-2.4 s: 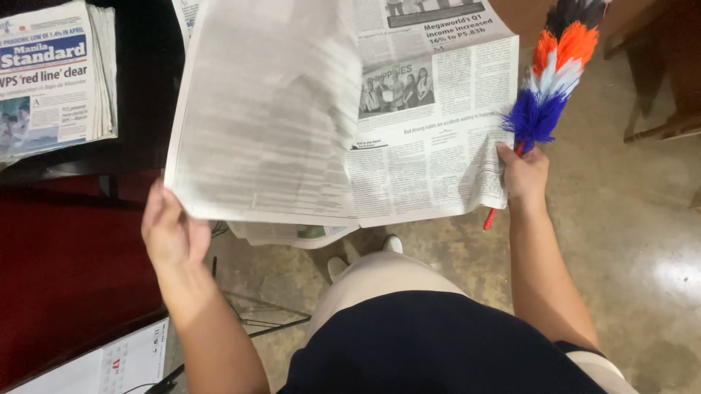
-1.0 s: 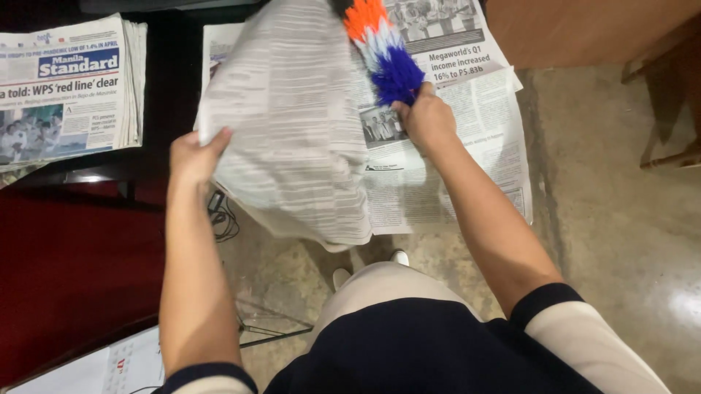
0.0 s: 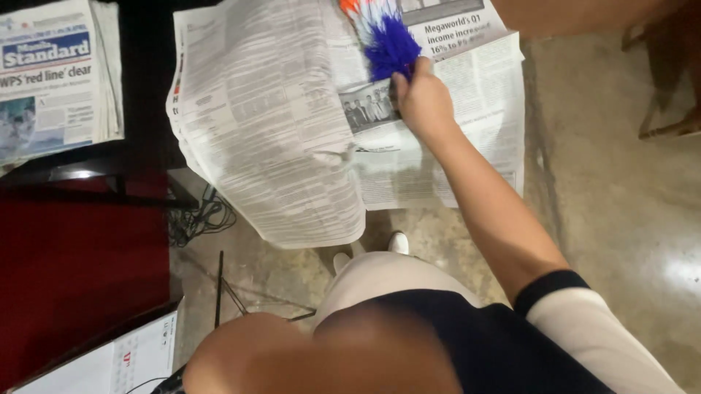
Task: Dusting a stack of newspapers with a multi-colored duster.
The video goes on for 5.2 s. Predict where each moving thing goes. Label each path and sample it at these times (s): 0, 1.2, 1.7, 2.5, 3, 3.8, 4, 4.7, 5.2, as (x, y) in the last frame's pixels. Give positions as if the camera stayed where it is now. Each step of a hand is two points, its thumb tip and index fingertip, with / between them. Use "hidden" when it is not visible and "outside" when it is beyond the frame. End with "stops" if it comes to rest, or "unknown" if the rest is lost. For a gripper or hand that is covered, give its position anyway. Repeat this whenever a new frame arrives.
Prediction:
multi-colored duster with red handle: (378, 15) (389, 59) (458, 33) (540, 24) (546, 49) (307, 39) (307, 31) (310, 27) (313, 29)
open broadsheet newspaper: (342, 96) (344, 99) (347, 91) (344, 93) (351, 100) (350, 95) (346, 95) (357, 91) (354, 95)
left hand: (352, 237)/(349, 209) (177, 110)/(156, 111) (199, 131)/(203, 142) (183, 137)/(191, 148) (204, 148)/(198, 155) (179, 115)/(168, 120) (166, 186)/(192, 175) (378, 240)/(367, 213) (355, 233)/(353, 222)
right hand: (401, 79)/(416, 71) (420, 120)/(424, 120) (459, 108)/(482, 109) (510, 116)/(532, 117) (525, 133)/(535, 141) (343, 88)/(373, 82) (341, 86)/(377, 78) (343, 75)/(380, 78) (347, 74)/(379, 71)

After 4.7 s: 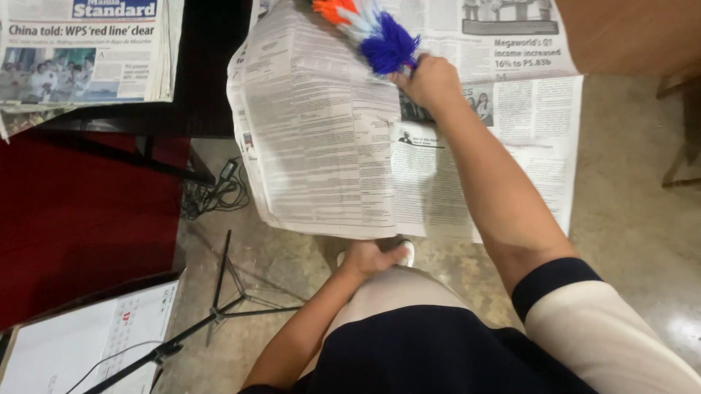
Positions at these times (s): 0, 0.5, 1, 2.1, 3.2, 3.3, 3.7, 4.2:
open broadsheet newspaper: (396, 93) (397, 96) (399, 93) (395, 93) (395, 92) (393, 92) (395, 90) (386, 83)
left hand: (400, 244)/(391, 216) (382, 233)/(380, 223) (361, 241)/(344, 232) (366, 243)/(373, 243) (378, 240)/(383, 246) (376, 240)/(381, 245) (368, 240)/(374, 238) (258, 204)/(265, 198)
right hand: (386, 75)/(422, 83) (389, 75)/(422, 76) (390, 71)/(426, 68) (388, 70)/(421, 70) (387, 67)/(421, 64) (387, 66)/(421, 63) (385, 67)/(422, 63) (384, 63)/(411, 70)

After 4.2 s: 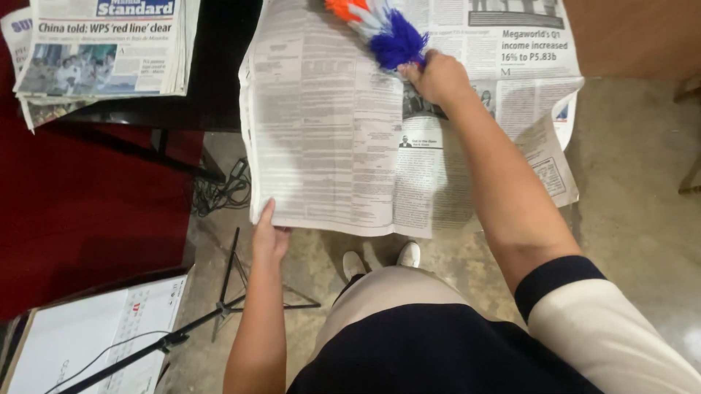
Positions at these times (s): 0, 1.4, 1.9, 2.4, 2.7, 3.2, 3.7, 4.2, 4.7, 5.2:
multi-colored duster with red handle: (372, 21) (483, 92) (607, 133) (616, 145) (614, 130) (641, 118) (607, 118) (611, 126) (646, 124) (533, 106)
open broadsheet newspaper: (402, 85) (395, 87) (401, 85) (399, 86) (401, 82) (410, 79) (409, 79) (407, 79) (414, 79) (425, 81)
left hand: (271, 202)/(277, 197) (248, 197)/(250, 195) (249, 195)/(241, 196) (318, 170)/(298, 166) (496, 248)/(489, 225) (532, 232)/(532, 224) (519, 209)/(517, 190) (520, 210)/(509, 195) (502, 162)/(501, 162) (451, 159)/(456, 168)
right hand: (401, 66)/(428, 73) (504, 170)/(505, 156) (546, 189)/(556, 195) (546, 206)/(563, 205) (548, 200)/(564, 198) (559, 187)/(575, 184) (561, 185)/(564, 192) (560, 187)/(562, 198) (593, 182)/(568, 185) (511, 154)/(500, 159)

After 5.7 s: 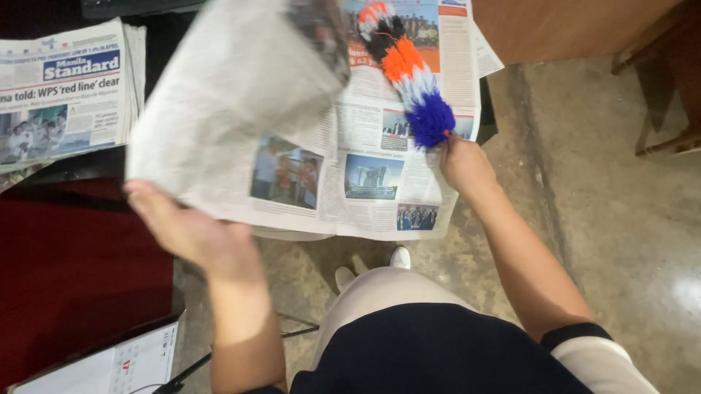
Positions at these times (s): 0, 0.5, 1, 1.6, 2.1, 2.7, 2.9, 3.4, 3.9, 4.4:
multi-colored duster with red handle: (418, 89) (421, 80) (506, 85) (537, 66) (530, 67) (420, 46) (325, 146) (398, 95) (491, 92) (532, 57)
open broadsheet newspaper: (340, 98) (323, 101) (326, 101) (331, 99) (330, 104) (344, 99) (344, 106) (342, 105) (340, 104) (336, 105)
left hand: (131, 195)/(150, 143) (162, 249)/(161, 241) (188, 193)/(188, 199) (192, 147)/(193, 153) (208, 170)/(210, 174) (208, 161)/(210, 161) (206, 160)/(209, 161) (205, 160)/(210, 163) (205, 159)/(202, 161) (205, 144)/(190, 153)
right hand: (445, 144)/(450, 151) (449, 139)/(454, 145) (473, 147)/(488, 156) (498, 134)/(513, 142) (502, 137)/(517, 147) (445, 112)/(453, 119) (400, 154)/(402, 154) (443, 152)/(448, 159) (493, 159)/(489, 168) (515, 118)/(513, 132)

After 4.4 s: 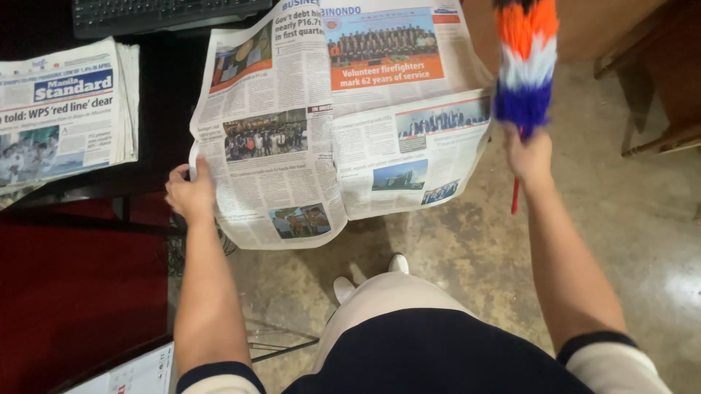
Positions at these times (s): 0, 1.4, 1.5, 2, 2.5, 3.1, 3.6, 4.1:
multi-colored duster with red handle: (526, 68) (693, 194) outside outside (698, 277) (600, 247) (593, 59) (596, 31)
open broadsheet newspaper: (333, 116) (424, 134) (440, 138) (499, 177) (479, 154) (419, 118) (381, 100) (394, 70)
left hand: (202, 158)/(187, 167) (263, 29)/outside (287, 20)/outside (368, 16)/outside (324, 6)/outside (101, 20)/outside (234, 95)/(231, 88) (215, 132)/(242, 144)
right hand: (511, 126)/(509, 140) (597, 230)/(598, 232) (609, 254)/(609, 256) (654, 330)/(662, 331) (652, 288)/(665, 282) (578, 134)/(580, 129) (563, 118)/(553, 133) (559, 98)/(558, 99)

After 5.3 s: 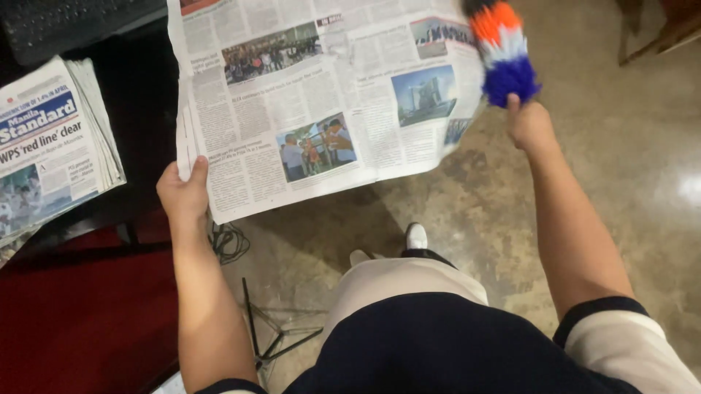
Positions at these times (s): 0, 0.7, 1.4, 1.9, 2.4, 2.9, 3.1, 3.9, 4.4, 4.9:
multi-colored duster with red handle: (505, 49) (547, 58) (601, 21) (597, 24) (580, 44) (566, 47) (562, 49) (542, 62) (530, 12) (413, 66)
open broadsheet newspaper: (346, 46) (324, 43) (331, 40) (336, 39) (332, 42) (331, 41) (329, 41) (335, 37) (383, 43) (353, 50)
left hand: (205, 156)/(201, 163) (339, 130)/(336, 125) (535, 167)/(539, 143) (531, 161)/(550, 139) (524, 164)/(527, 165) (513, 163)/(521, 157) (510, 177)/(517, 151) (464, 43)/(462, 24) (238, 103)/(254, 81) (169, 154)/(166, 131)
right hand: (509, 95)/(514, 115) (501, 130)/(505, 120) (535, 105)/(537, 99) (538, 104)/(538, 109) (522, 117)/(528, 123) (520, 116)/(523, 126) (520, 117)/(522, 128) (506, 122)/(505, 130) (526, 100)/(519, 110) (444, 125)/(444, 103)

